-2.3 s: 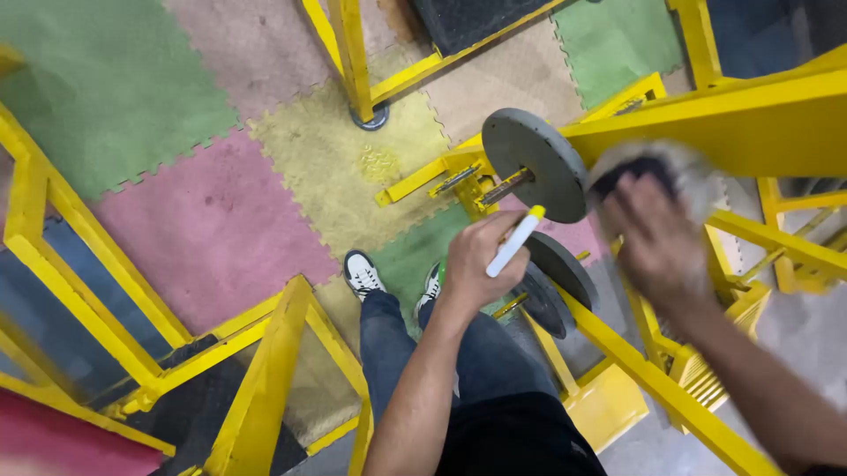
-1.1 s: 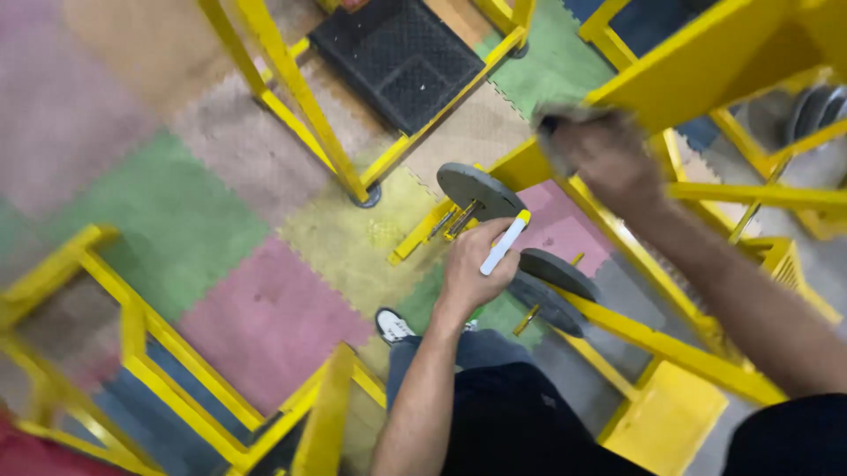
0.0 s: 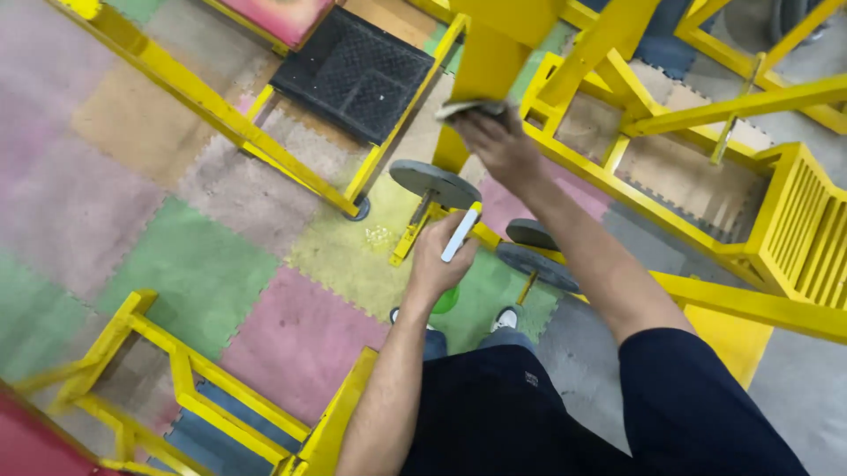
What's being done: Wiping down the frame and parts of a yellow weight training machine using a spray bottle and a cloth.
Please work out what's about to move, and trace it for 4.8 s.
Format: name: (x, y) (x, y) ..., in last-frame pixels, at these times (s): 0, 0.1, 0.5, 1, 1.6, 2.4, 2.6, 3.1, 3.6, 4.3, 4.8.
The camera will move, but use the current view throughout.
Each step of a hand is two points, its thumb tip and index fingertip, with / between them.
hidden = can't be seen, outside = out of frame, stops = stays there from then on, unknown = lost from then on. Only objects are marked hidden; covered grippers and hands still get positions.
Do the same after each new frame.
green spray bottle with white and yellow nozzle: (458, 238) (459, 246) (466, 267) (514, 330) (529, 313) (498, 306) (497, 304) (493, 302) (491, 300) (481, 296) (484, 298)
beige cloth with black pad: (476, 114) (475, 139) (500, 202) (558, 269) (550, 245) (487, 236) (485, 232) (514, 258) (472, 235) (483, 235) (478, 238)
left hand: (469, 240)/(473, 216) (469, 250)/(471, 224) (478, 269)/(472, 249) (520, 332)/(519, 322) (532, 316)/(528, 312) (501, 303)/(491, 287) (499, 301)/(490, 288) (496, 299)/(486, 287) (494, 299)/(483, 286) (484, 294)/(474, 282) (486, 297)/(480, 288)
right hand: (477, 142)/(460, 121) (476, 167)/(459, 150) (518, 209)/(499, 192) (577, 265)/(560, 258) (565, 245)/(553, 237) (482, 248)/(473, 235) (481, 248)/(470, 236) (521, 281)/(507, 271) (485, 252)/(472, 244) (486, 249)/(480, 239) (492, 255)/(479, 244)

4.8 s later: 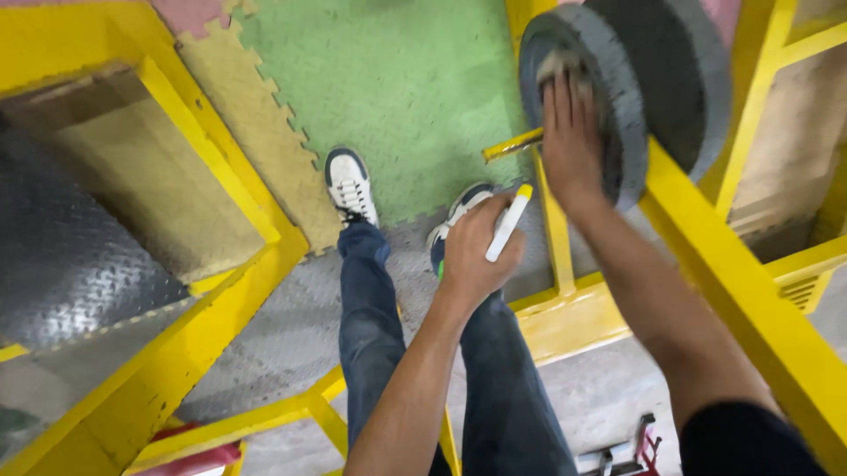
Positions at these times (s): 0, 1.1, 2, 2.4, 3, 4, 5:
green spray bottle with white and yellow nozzle: (506, 229) (507, 229) (490, 209) (489, 220) (475, 237) (559, 265) (548, 285)
beige cloth with black pad: (562, 73) (559, 147) (558, 79) (554, 127) (522, 140) (624, 189) (616, 246)
left hand: (513, 233)/(513, 201) (516, 234)/(516, 205) (498, 213)/(497, 185) (496, 223)/(494, 201) (485, 239)/(486, 216) (562, 270)/(568, 239) (555, 291)/(558, 260)
right hand: (552, 129)/(553, 87) (549, 180)/(556, 174) (543, 113)/(547, 106) (538, 160)/(532, 144) (490, 150)/(495, 146) (628, 206)/(609, 194) (595, 277)/(599, 234)

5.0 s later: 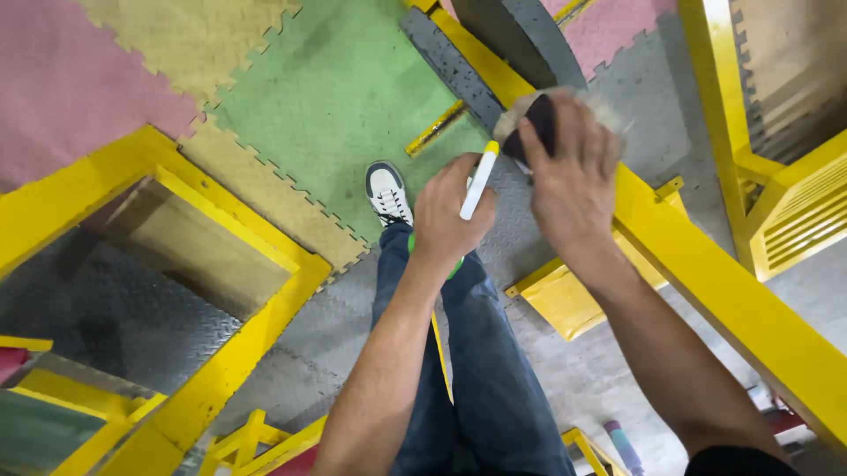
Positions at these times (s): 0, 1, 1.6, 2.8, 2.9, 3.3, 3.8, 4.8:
green spray bottle with white and yellow nozzle: (476, 186) (497, 206) (512, 220) (523, 250) (526, 248) (528, 263) (499, 299) (503, 321)
beige cloth with black pad: (553, 128) (643, 207) (643, 217) (601, 148) (648, 187) (686, 239) (563, 86) (697, 225)
left hand: (484, 190)/(481, 159) (504, 208)/(506, 179) (516, 228)/(520, 196) (529, 261)/(528, 227) (531, 258)/(532, 228) (534, 276)/(537, 235) (506, 307)/(507, 262) (510, 335)/(520, 292)
right hand: (544, 170)/(528, 121) (593, 242)/(590, 197) (594, 282)/(595, 245) (579, 178)/(552, 151) (620, 220)/(597, 187) (639, 258)/(665, 192) (537, 107)/(529, 76) (638, 242)/(671, 186)

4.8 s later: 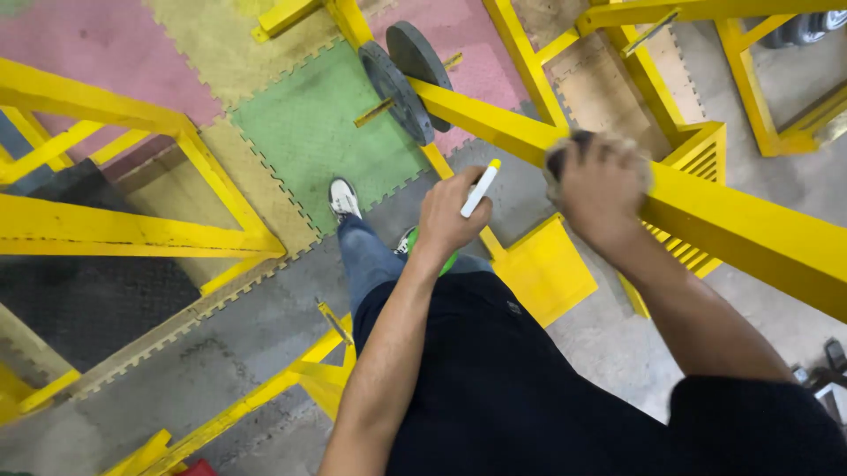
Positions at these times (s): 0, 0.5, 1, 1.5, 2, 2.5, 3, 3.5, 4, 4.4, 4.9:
green spray bottle with white and yellow nozzle: (478, 193) (498, 201) (491, 206) (499, 233) (530, 255) (575, 271) (661, 300) (652, 269) (650, 191) (644, 185) (662, 211)
beige cloth with black pad: (592, 164) (564, 162) (570, 181) (652, 262) (675, 278) (650, 286) (660, 272) (697, 267) (761, 312) (663, 252) (656, 246)
left hand: (483, 200)/(487, 171) (502, 212)/(514, 184) (493, 219)/(514, 193) (500, 244)/(525, 229) (530, 270)/(561, 257) (575, 284)/(607, 274) (663, 310)/(705, 294) (647, 274)/(714, 249) (651, 208)/(695, 190) (641, 203)/(685, 198) (661, 230)/(697, 226)
right hand: (561, 181)/(573, 143) (545, 170)/(551, 147) (550, 193)/(564, 166) (611, 250)/(659, 242) (645, 271)/(691, 260) (620, 287)/(656, 274) (680, 287)/(686, 249) (692, 258)/(737, 291) (733, 295)/(779, 280) (628, 214)/(664, 199) (608, 236)/(642, 211)

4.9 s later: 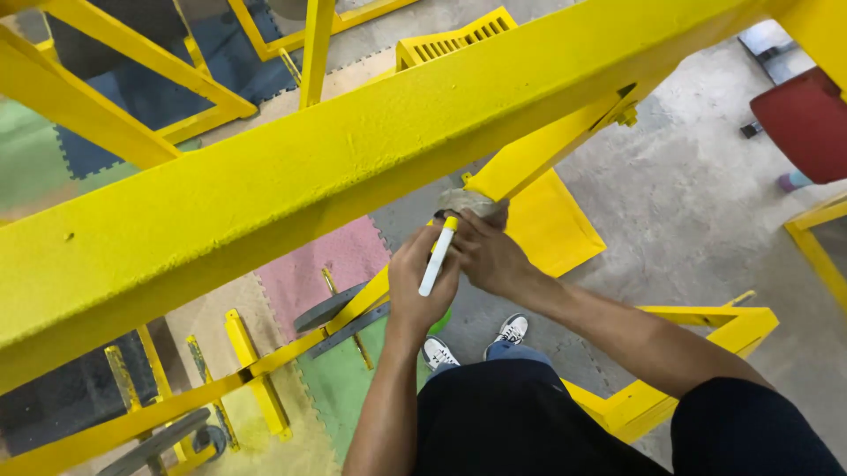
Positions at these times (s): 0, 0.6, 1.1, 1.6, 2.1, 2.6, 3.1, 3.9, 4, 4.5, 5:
green spray bottle with white and yellow nozzle: (437, 260) (469, 250) (534, 245) (667, 244) (658, 259) (668, 257) (722, 275) outside outside (825, 290) outside
beige cloth with black pad: (471, 210) (498, 207) (613, 229) (693, 251) (763, 199) (748, 151) outside outside outside (765, 170) (798, 165)
left hand: (452, 257)/(447, 232) (480, 254)/(483, 230) (545, 251)/(553, 228) (677, 251)/(690, 224) (673, 263)/(678, 220) (681, 258)/(690, 223) (732, 281)/(738, 248) outside outside (826, 288)/(832, 247) outside
right hand: (464, 249)/(443, 227) (493, 244)/(481, 228) (629, 231)/(637, 204) (699, 257)/(714, 229) (733, 256)/(715, 231) (715, 187)/(712, 147) (807, 157)/(845, 121) outside outside (743, 180)/(746, 159) (810, 178)/outside

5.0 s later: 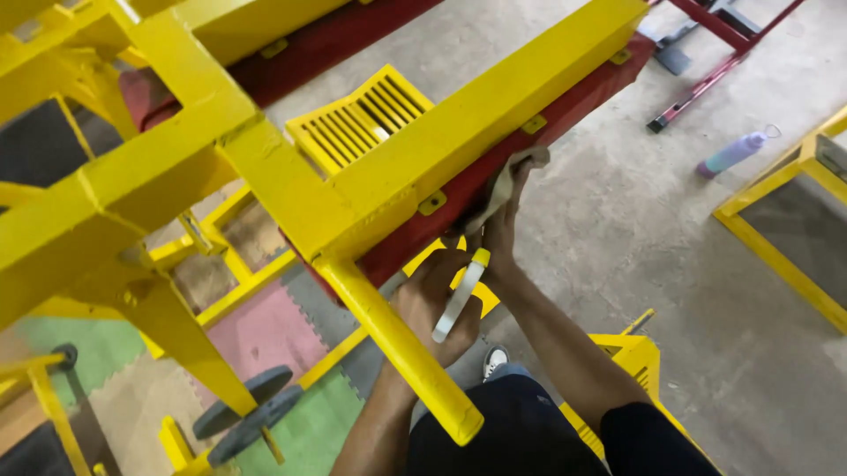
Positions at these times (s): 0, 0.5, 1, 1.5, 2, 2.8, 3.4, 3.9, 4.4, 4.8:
green spray bottle with white and yellow nozzle: (458, 299) (580, 236) (632, 206) (567, 261) (429, 383) (463, 348) (597, 305) (659, 245) (554, 187) (517, 99)
beige cloth with black pad: (500, 192) (643, 90) (657, 86) (639, 65) (366, 248) (467, 196) (623, 167) (591, 62) (491, 70) (424, 46)
left hand: (464, 300)/(468, 255) (586, 238)/(587, 196) (642, 207)/(639, 167) (577, 261)/(567, 215) (435, 381)/(419, 342) (476, 347)/(466, 314) (605, 300)/(594, 264) (671, 245)/(658, 203) (559, 179)/(523, 148) (514, 94)/(485, 74)
right hand: (510, 203)/(546, 173) (648, 96)/(683, 61) (627, 95)/(677, 41) (638, 96)/(656, 21) (382, 279)/(332, 277) (471, 241)/(445, 204) (626, 181)/(612, 140) (603, 71)/(572, 46) (486, 58)/(460, 60) (434, 46)/(408, 31)

